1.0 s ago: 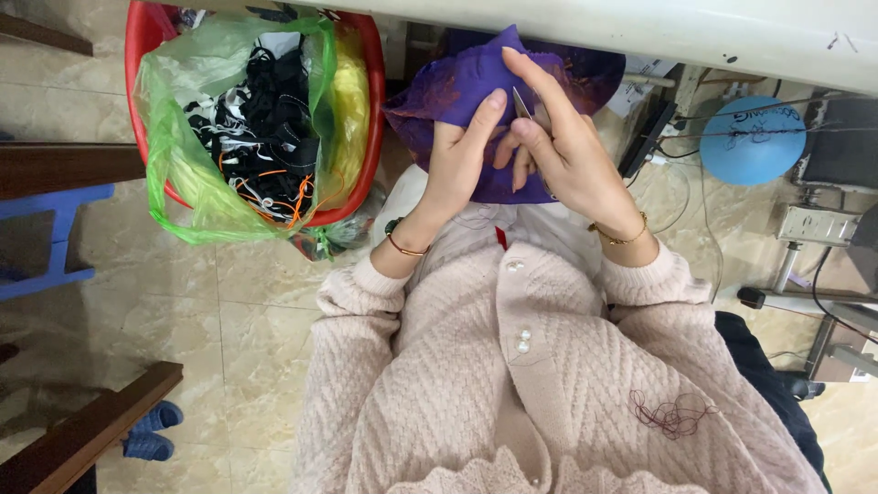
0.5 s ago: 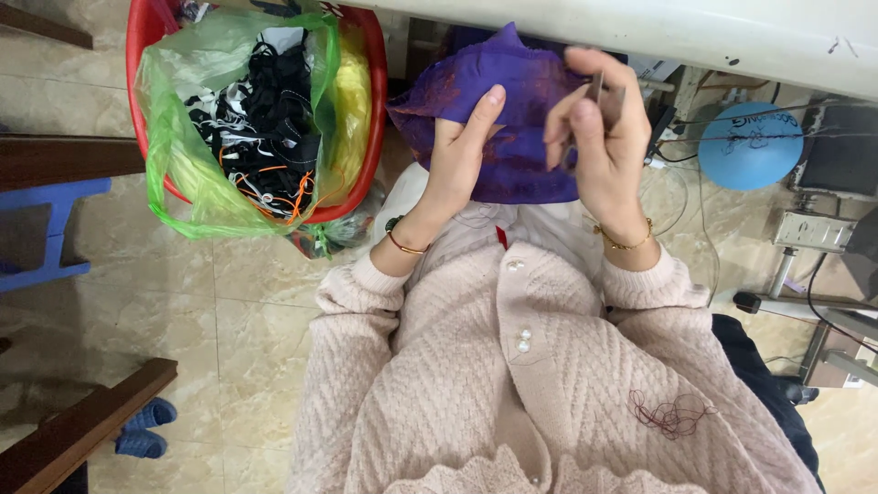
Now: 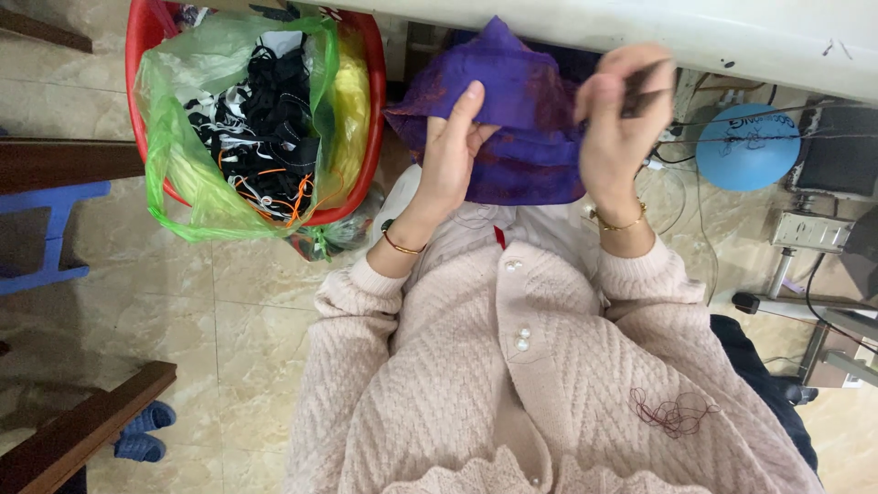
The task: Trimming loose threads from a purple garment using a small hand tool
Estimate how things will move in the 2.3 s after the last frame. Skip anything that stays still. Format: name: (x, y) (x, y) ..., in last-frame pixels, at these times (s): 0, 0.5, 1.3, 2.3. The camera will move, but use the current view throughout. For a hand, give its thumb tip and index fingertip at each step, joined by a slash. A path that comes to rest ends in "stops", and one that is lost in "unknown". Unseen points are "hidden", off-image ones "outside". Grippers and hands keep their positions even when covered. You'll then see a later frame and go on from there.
purple garment: (501, 113) (490, 115) (491, 120) (515, 134)
small metal thread snips: (641, 86) (533, 119) (573, 101) (613, 118)
left hand: (476, 88)/(489, 77) (481, 91)/(490, 79) (492, 85)/(495, 84) (528, 107)/(544, 81)
right hand: (602, 69)/(606, 78) (505, 96)/(509, 77) (538, 92)/(543, 106) (560, 103)/(567, 98)

